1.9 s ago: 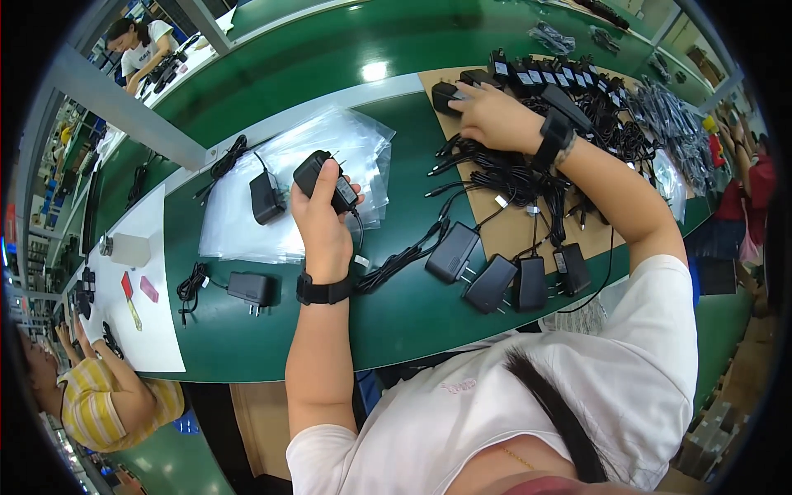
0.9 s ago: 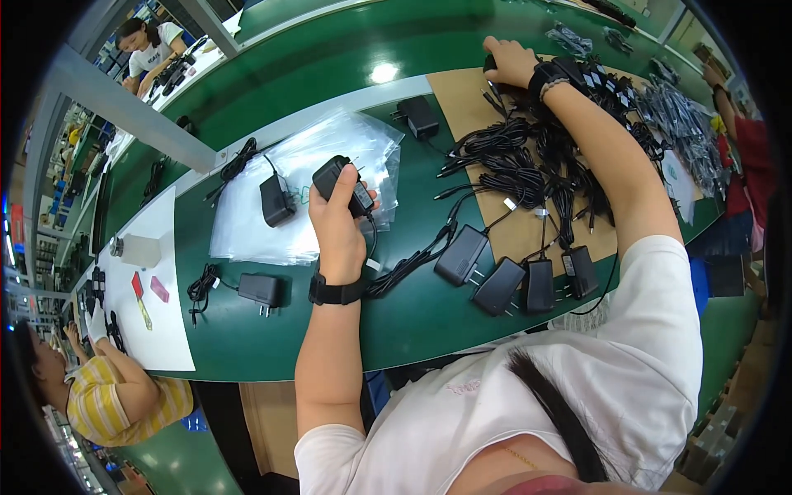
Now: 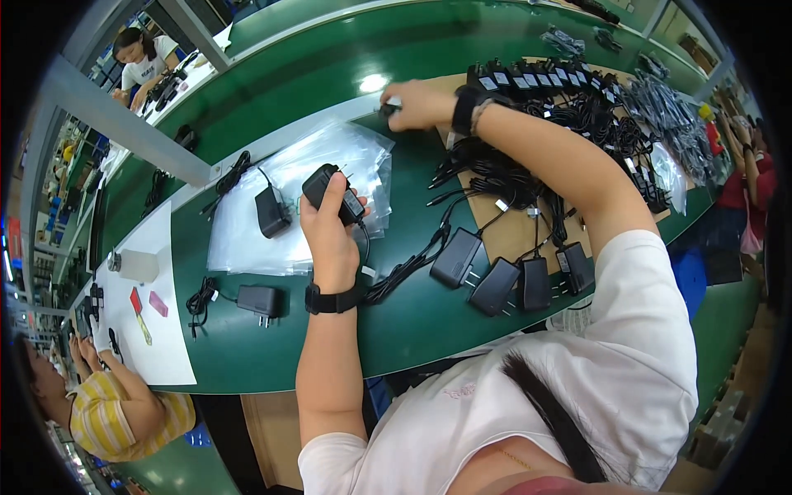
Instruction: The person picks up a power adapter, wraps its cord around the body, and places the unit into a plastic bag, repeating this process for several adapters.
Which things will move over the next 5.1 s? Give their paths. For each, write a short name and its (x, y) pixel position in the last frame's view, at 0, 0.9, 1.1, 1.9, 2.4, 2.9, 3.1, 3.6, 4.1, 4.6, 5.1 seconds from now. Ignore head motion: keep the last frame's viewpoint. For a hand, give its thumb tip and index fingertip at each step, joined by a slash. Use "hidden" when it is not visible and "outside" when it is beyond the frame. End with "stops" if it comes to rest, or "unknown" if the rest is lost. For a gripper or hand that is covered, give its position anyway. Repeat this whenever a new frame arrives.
black power adapter with cord: (333, 194) (338, 195) (308, 149) (362, 171) (358, 171) (351, 174) (340, 178) (288, 194) (345, 185) (420, 81) (409, 91)
black power adapter with cord: (391, 110) (470, 86) stops
left hand: (340, 172)/(336, 175) (331, 175)/(337, 175) (263, 141)/(295, 121) (380, 153)/(348, 148) (384, 156)/(348, 153) (380, 160)/(340, 158) (368, 164)/(328, 163) (341, 167)/(273, 177) (380, 166)/(327, 172) (353, 198)/(316, 184) (339, 217)/(314, 217)
right hand: (399, 118)/(386, 93) (469, 84)/(484, 85) (452, 146)/(436, 115) (414, 120)/(390, 122) (401, 152)/(381, 118) (400, 172)/(371, 128) (398, 187)/(364, 136) (395, 161)/(382, 168) (392, 162)/(368, 165) (430, 90)/(429, 66) (419, 104)/(420, 72)

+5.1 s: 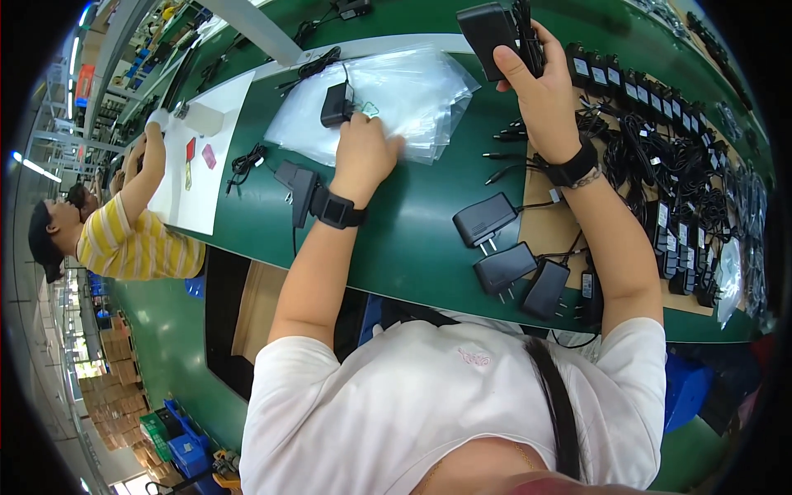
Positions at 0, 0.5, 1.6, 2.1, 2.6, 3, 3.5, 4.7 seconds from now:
black power adapter with cord: (497, 37) (494, 48) (499, 48) (479, 59) (444, 112) (447, 65) (425, 55) (364, 85)
clear plastic bag: (394, 111) (379, 114) (384, 121) (434, 120) (425, 97) (429, 55) (430, 51) (388, 76)
left hand: (400, 135)/(378, 125) (371, 112)/(367, 119) (349, 123)/(336, 88) (450, 117)/(417, 118) (390, 71)/(392, 86) (443, 99)/(430, 100) (445, 102)/(432, 102) (385, 87)/(379, 75)
right hand: (500, 49)/(519, 25) (490, 58)/(512, 29) (494, 56)/(516, 30) (487, 51)/(466, 56) (439, 125)/(424, 81) (436, 82)/(434, 74) (415, 80)/(420, 38) (432, 74)/(445, 31)

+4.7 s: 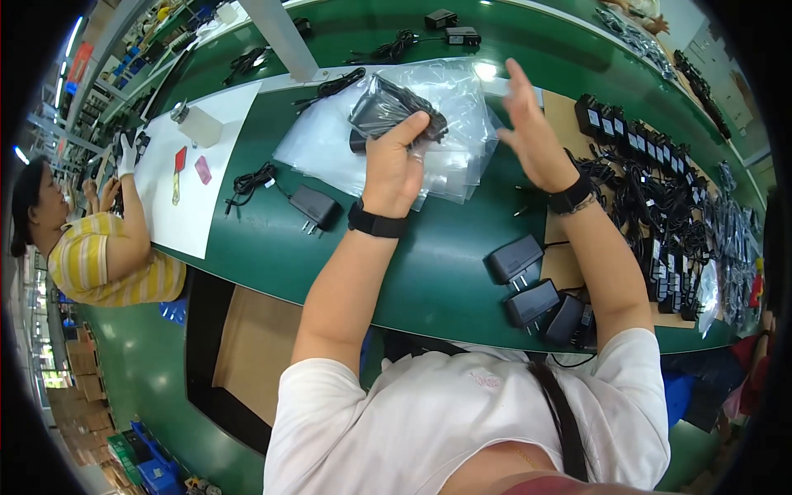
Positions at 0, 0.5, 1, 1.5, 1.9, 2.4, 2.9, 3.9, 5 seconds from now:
black power adapter with cord: (389, 114) (415, 117) (461, 139) (469, 146) (470, 147) (462, 134) (469, 149) (601, 70) (601, 70)
clear plastic bag: (415, 109) (447, 98) (472, 124) (472, 136) (474, 145) (462, 133) (471, 147) (601, 70) (601, 70)
black power adapter with cord: (463, 37) (463, 37) (463, 37) (463, 37) (463, 37) (463, 37) (463, 37) (537, 30) (392, 120)
left hand: (432, 122)/(426, 109) (428, 116)/(430, 105) (449, 119)/(436, 102) (423, 109)/(435, 132) (419, 114)/(426, 131) (433, 118)/(412, 144) (428, 117)/(411, 143) (430, 117)/(421, 110) (356, 92)/(373, 92)
right hand: (484, 118)/(491, 75) (487, 116)/(491, 74) (475, 135)/(470, 119) (490, 113)/(467, 126) (486, 124)/(465, 125) (472, 118)/(459, 123) (469, 142)/(454, 136) (536, 38)/(549, 43) (455, 163)/(428, 100)

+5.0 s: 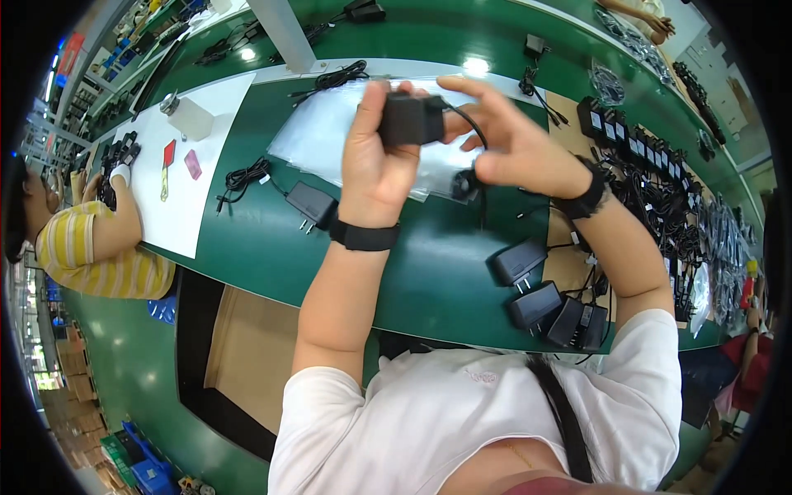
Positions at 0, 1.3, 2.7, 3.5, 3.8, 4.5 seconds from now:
black power adapter with cord: (411, 119) (445, 147) (479, 133) (530, 85) (539, 86) (524, 91)
clear plastic bag: hidden hidden hidden (432, 150) (416, 147) (418, 151)
left hand: (366, 85)/(383, 86) (456, 128)/(415, 95) (471, 113)/(431, 96) (420, 174)/(404, 171) (384, 150)/(380, 155) (390, 153)/(385, 165)
right hand: (477, 170)/(444, 98) (472, 156)/(465, 116) (463, 157)/(453, 128) (510, 92)/(505, 86) (510, 93)/(505, 87) (507, 98)/(505, 91)

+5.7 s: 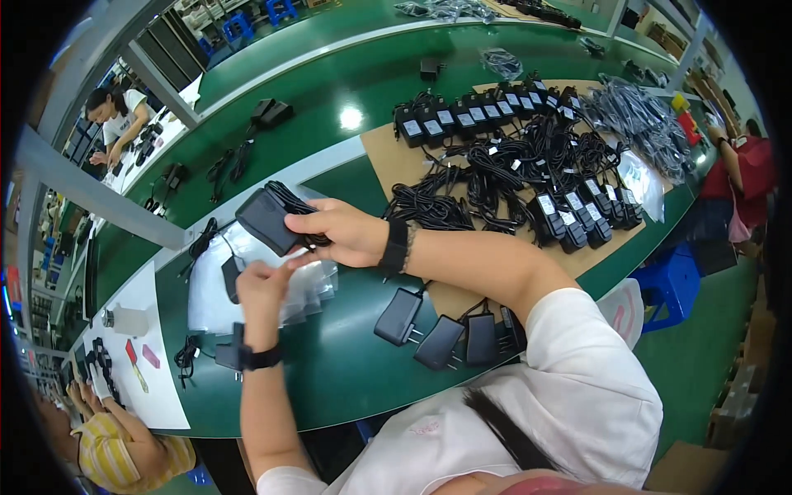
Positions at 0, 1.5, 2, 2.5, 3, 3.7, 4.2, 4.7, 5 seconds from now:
black power adapter with cord: (275, 217) (283, 245) (304, 172) (298, 211) (266, 239) (291, 245) (321, 230) (326, 230) (340, 239)
clear plastic bag: (301, 282) (274, 242) (306, 168) (323, 211) (293, 217) (313, 215) (326, 203) (323, 199) (334, 225)
left hand: (288, 265)/(276, 282) (285, 258)/(285, 259) (354, 248)/(344, 249) (266, 233)/(280, 220) (247, 254)/(239, 245) (274, 262)/(266, 242) (279, 252)/(271, 241) (276, 248)/(282, 250) (265, 256)/(269, 256)
right hand: (288, 219)/(277, 219) (284, 260)/(294, 267) (283, 214)/(294, 161) (290, 240)/(287, 195) (312, 166)/(313, 143) (285, 235)/(269, 235) (292, 235)/(287, 237) (292, 230)/(283, 230) (286, 230)/(276, 234)

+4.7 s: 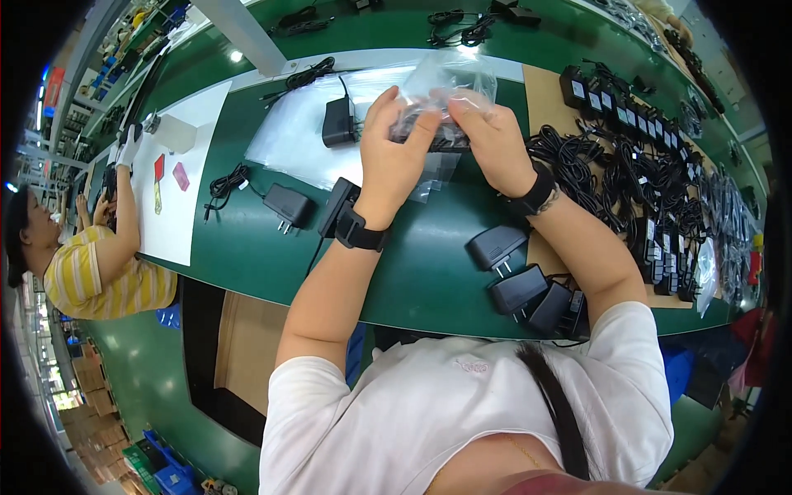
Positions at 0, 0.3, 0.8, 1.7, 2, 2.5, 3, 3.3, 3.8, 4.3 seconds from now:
black power adapter with cord: (431, 130) (439, 145) (431, 160) (566, 76) (598, 60) stops
clear plastic bag: (443, 101) (440, 130) (433, 161) (567, 76) (598, 60) stops
black power adapter with cord: (525, 17) (525, 17) (525, 17) hidden hidden hidden (563, 88) (570, 101) (534, 44) (531, 59)
black power adapter with cord: (504, 7) (504, 7) (504, 7) (504, 7) outside outside (626, 84) (642, 100) (667, 109) (725, 110)
left hand: (424, 112)/(422, 118) (406, 113)/(405, 116) (379, 105)/(374, 112) (361, 119)/(350, 111) (369, 124)/(358, 116) (384, 121)/(379, 118) (481, 119)/(474, 113) (560, 78)/(556, 95) (545, 37)/(507, 13) (549, 75)/(528, 57)
right hand: (454, 104)/(436, 100) (449, 100)/(427, 99) (453, 93)/(436, 91) (509, 17)/(512, 2) (512, 25)/(524, 31) (548, 3)/(549, 7) (592, 120)/(582, 105) (595, 129)/(573, 104) (620, 80)/(611, 56) (729, 108)/(730, 109)

